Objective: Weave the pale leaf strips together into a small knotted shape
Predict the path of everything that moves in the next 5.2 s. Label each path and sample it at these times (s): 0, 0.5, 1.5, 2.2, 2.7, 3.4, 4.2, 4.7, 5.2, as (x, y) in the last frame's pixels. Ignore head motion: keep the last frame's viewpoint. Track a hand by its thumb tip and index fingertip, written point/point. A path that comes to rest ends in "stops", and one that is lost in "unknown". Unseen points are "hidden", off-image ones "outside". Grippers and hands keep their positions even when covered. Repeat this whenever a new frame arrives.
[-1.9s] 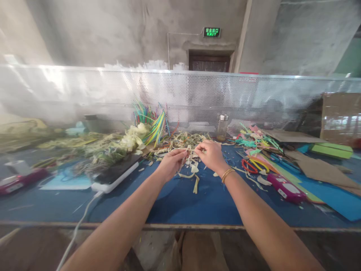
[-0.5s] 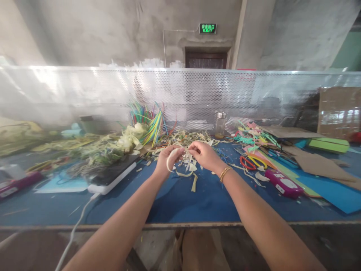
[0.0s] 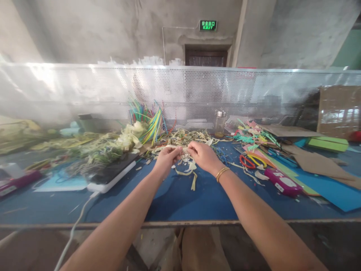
right hand: (189, 149)/(190, 154) (185, 153)/(186, 151) (189, 150)/(186, 150) (187, 152)/(190, 151) (192, 150)/(192, 155) (188, 150)/(189, 151) (187, 151)/(188, 152) (186, 152)/(188, 153) (184, 155)/(182, 156)

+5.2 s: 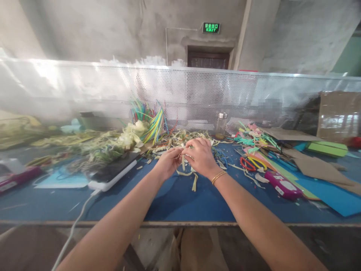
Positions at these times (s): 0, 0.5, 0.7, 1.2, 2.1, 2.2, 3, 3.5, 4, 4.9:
pale woven leaf strips: (183, 156) (187, 150) (190, 150) (191, 152) (191, 151) (190, 151) (188, 150) (190, 150) (188, 150) (185, 149)
left hand: (183, 151)/(183, 150) (187, 151)/(186, 153) (189, 153)/(187, 154) (190, 156)/(189, 155) (188, 153)/(186, 154) (186, 153)/(185, 153) (188, 153)/(185, 151) (189, 153)/(187, 153) (186, 151)/(184, 153) (184, 149)/(183, 151)
right hand: (185, 156)/(183, 157) (188, 149)/(188, 150) (191, 149)/(190, 151) (189, 149)/(191, 151) (188, 149)/(190, 152) (188, 148)/(190, 152) (187, 152)/(191, 150) (189, 154)/(191, 151) (187, 154)/(189, 152) (197, 146)/(194, 142)

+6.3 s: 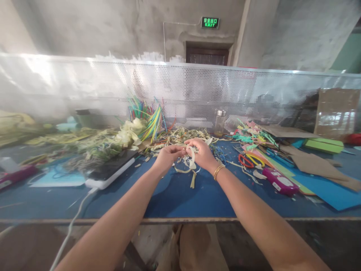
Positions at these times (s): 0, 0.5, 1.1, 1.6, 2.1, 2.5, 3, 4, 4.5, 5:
pale woven leaf strips: (188, 150) (190, 150) (186, 149) (184, 149) (181, 148) (179, 147) (181, 147) (184, 149) (185, 150) (186, 151)
right hand: (188, 150)/(188, 151) (189, 150)/(192, 150) (187, 149)/(191, 150) (186, 149)/(188, 146) (199, 139)/(198, 136) (189, 149)/(183, 147) (191, 140)/(189, 141) (186, 146)/(189, 150) (186, 150)/(187, 150) (187, 149)/(189, 150)

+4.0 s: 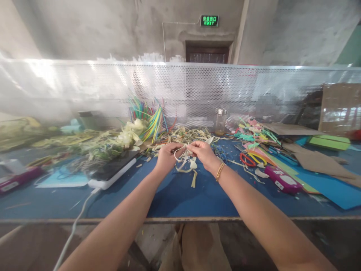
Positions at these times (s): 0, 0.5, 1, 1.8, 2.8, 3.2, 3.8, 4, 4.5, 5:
pale woven leaf strips: (184, 148) (185, 149) (187, 151) (193, 161) (184, 147) (184, 145) (174, 147) (175, 147) (179, 147) (182, 145)
left hand: (185, 149)/(186, 149) (186, 151)/(187, 149) (189, 156)/(189, 154) (194, 162)/(195, 164) (185, 148)/(183, 151) (185, 149)/(186, 150) (180, 144)/(181, 147) (179, 144)/(179, 146) (177, 141)/(179, 147) (183, 146)/(181, 149)
right hand: (186, 145)/(190, 150) (186, 149)/(187, 149) (187, 149)/(190, 149) (201, 136)/(203, 137) (191, 144)/(194, 149) (193, 143)/(194, 141) (174, 162)/(170, 164) (183, 150)/(179, 142) (186, 148)/(189, 153) (193, 146)/(195, 150)

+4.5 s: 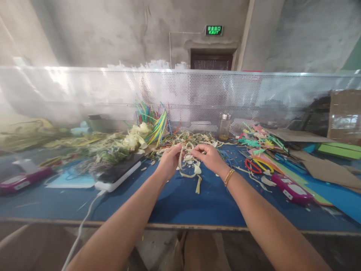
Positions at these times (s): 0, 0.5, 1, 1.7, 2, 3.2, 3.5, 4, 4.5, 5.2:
pale woven leaf strips: (184, 151) (187, 150) (189, 152) (190, 155) (192, 154) (189, 152) (185, 151) (187, 151) (191, 154) (192, 157)
left hand: (182, 146)/(184, 152) (188, 151)/(186, 154) (188, 153)/(191, 152) (193, 157)/(190, 160) (190, 155)/(192, 156) (184, 147)/(196, 159) (188, 150)/(193, 151) (192, 154)/(191, 147) (191, 153)/(190, 157) (195, 159)/(195, 161)
right hand: (191, 152)/(194, 157) (198, 151)/(200, 155) (200, 154)/(201, 157) (191, 152)/(192, 155) (195, 149)/(197, 152) (194, 149)/(194, 154) (194, 149)/(196, 154) (198, 145)/(199, 150) (195, 148)/(195, 152) (195, 147)/(194, 151)

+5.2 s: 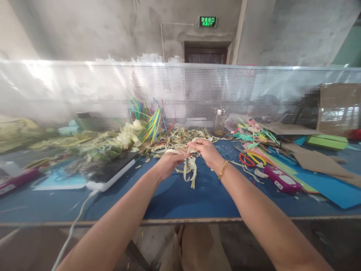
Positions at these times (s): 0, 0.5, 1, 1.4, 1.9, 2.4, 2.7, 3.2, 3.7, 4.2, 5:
pale woven leaf strips: (186, 154) (183, 147) (181, 148) (182, 148) (182, 149) (177, 149) (179, 148) stops
left hand: (189, 155)/(189, 157) (187, 152)/(187, 148) (185, 152)/(183, 148) (185, 149)/(186, 151) (186, 151)/(185, 155) (187, 152)/(184, 150) (187, 151)/(184, 149) (186, 150)/(187, 149) (185, 149)/(185, 151) (188, 152)/(187, 155) (183, 147)/(186, 148)
right hand: (189, 143)/(188, 148) (189, 144)/(188, 149) (188, 149)/(190, 152) (189, 147)/(192, 150) (191, 145)/(194, 148) (195, 140)/(197, 136) (187, 148)/(189, 147) (191, 146)/(189, 146) (189, 147)/(188, 145) (190, 146)/(193, 150) (190, 143)/(192, 142)

